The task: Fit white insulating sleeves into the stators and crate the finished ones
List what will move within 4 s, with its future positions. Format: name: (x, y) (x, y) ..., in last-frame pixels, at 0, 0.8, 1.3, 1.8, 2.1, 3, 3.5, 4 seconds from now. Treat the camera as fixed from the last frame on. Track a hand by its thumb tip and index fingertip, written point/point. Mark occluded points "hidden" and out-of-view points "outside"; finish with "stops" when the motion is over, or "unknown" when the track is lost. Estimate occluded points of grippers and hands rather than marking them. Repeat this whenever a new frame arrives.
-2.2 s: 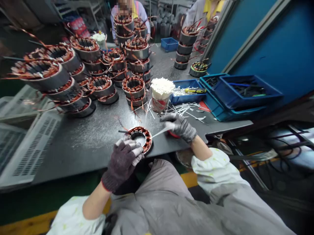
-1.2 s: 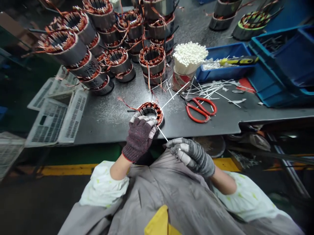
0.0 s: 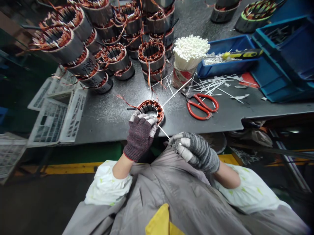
copper-wound stator: (151, 114) (149, 113) (148, 113) (148, 114) (148, 113) (150, 115) (157, 116) (151, 110)
red-handled scissors: (199, 104) (199, 104) (199, 104) (199, 104) (199, 104) (199, 104) (199, 104) (209, 101)
white insulating sleeve: (177, 93) (176, 93) (173, 93) (174, 94) (175, 94) (179, 99) (193, 112) (176, 100)
white insulating sleeve: (164, 132) (160, 124) (159, 125) (159, 127) (165, 118) (157, 128) (161, 112) (169, 105)
left hand: (155, 126)/(157, 121) (154, 124)/(157, 119) (156, 127)/(159, 121) (156, 124)/(157, 120) (155, 125)/(156, 120) (153, 126)/(154, 124) (157, 125)/(157, 125) (166, 113)/(161, 111)
right hand: (179, 147)/(172, 148) (160, 124)/(161, 124) (159, 123)/(158, 123) unknown

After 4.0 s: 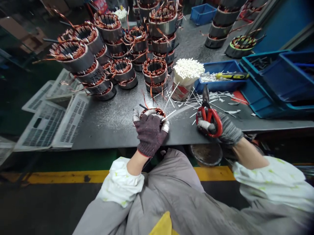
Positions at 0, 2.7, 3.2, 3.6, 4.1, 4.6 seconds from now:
copper-wound stator: (154, 119) (151, 122) (118, 71) (115, 52) (117, 57) (117, 57)
copper-wound stator: (155, 70) (155, 70) (155, 70) (155, 70) (148, 72) (158, 123)
red-handled scissors: (208, 115) (191, 115) (198, 111) stops
left hand: (168, 123)/(163, 121) (162, 135)/(160, 121) (135, 85)/(128, 77) (131, 56)/(126, 48) (155, 76)/(149, 74) (166, 136)/(162, 128)
right hand: (199, 121)/(201, 120) (190, 115)/(194, 112) (178, 124)/(176, 121) (179, 124)/(176, 121) (179, 123)/(176, 120) (176, 122)/(174, 117)

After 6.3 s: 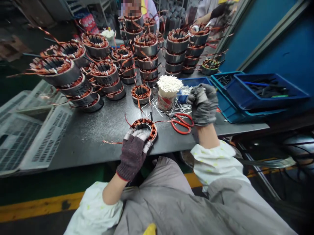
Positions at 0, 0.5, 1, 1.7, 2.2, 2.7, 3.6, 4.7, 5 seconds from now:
copper-wound stator: (144, 133) (145, 132) (145, 131) (145, 131) (144, 132) (145, 132) (151, 137) (141, 134) (140, 133)
white insulating sleeve: (185, 91) (158, 147) (158, 147) (154, 141) (155, 141) (163, 139) (157, 127) (146, 113) (142, 113)
white insulating sleeve: hidden hidden hidden hidden hidden hidden hidden (184, 92) (163, 137)
left hand: (148, 142)/(151, 134) (148, 143)/(150, 137) (148, 141)/(149, 135) (151, 142)/(154, 135) (151, 143)/(154, 137) (153, 141)/(154, 136) (148, 150)/(150, 143) (144, 143)/(146, 141) (143, 142)/(145, 138)
right hand: (197, 89)/(195, 91) (173, 163)/(165, 167) (171, 160)/(163, 162) (154, 142)/(156, 141) (155, 140)/(155, 140) (169, 134)/(167, 140) (164, 133)/(159, 132) (188, 84)/(187, 87) (175, 142)/(177, 141)

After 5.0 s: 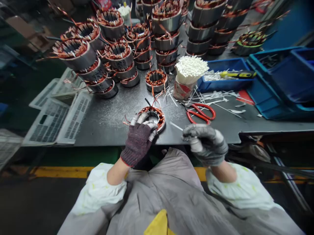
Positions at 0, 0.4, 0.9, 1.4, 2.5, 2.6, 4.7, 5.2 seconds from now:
white insulating sleeve: (177, 127) (177, 140) (166, 138) (162, 131) (163, 125) (159, 127) (177, 108) (178, 103)
white insulating sleeve: hidden hidden hidden hidden hidden hidden (176, 133) (163, 137)
right hand: (191, 134)/(192, 132) (192, 146)/(193, 146) (181, 159)/(178, 160) (163, 130)/(164, 130) (164, 127)/(161, 128) (167, 125)/(163, 129) (192, 144)/(190, 138) (174, 152)/(168, 152)

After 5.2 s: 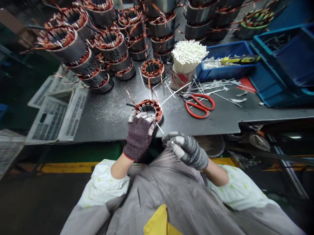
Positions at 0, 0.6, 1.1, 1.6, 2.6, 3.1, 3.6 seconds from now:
copper-wound stator: (149, 114) (148, 113) (147, 113) (147, 112) (147, 113) (157, 121) (155, 117)
white insulating sleeve: (174, 94) (173, 95) (172, 94) (173, 94) (173, 95) (187, 121) (191, 122)
white insulating sleeve: (160, 129) (159, 124) (158, 125) (159, 123) (156, 122) (160, 117) (168, 109)
left hand: (153, 124)/(155, 119) (154, 124)/(156, 118) (155, 126)/(158, 117) (156, 126)/(158, 117) (152, 127)/(154, 121) (159, 132)/(159, 130) (169, 124)/(161, 119)
right hand: (171, 144)/(165, 144) (159, 124)/(161, 124) (160, 124)/(161, 125) (161, 123)/(161, 124) (163, 120)/(159, 127) (189, 93)/(184, 98) unknown

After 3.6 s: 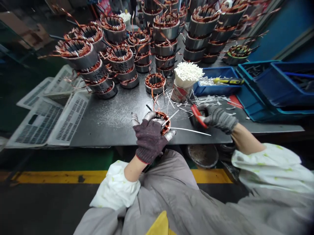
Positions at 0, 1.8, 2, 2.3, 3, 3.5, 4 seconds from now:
red-handled scissors: hidden (181, 124) (180, 128) (179, 135) (202, 113) stops
left hand: (171, 131)/(163, 127) (155, 135)/(154, 131) (146, 132)/(147, 126) (143, 129)/(143, 124) (153, 135)/(152, 127) (156, 132)/(154, 131) (150, 138)/(152, 126)

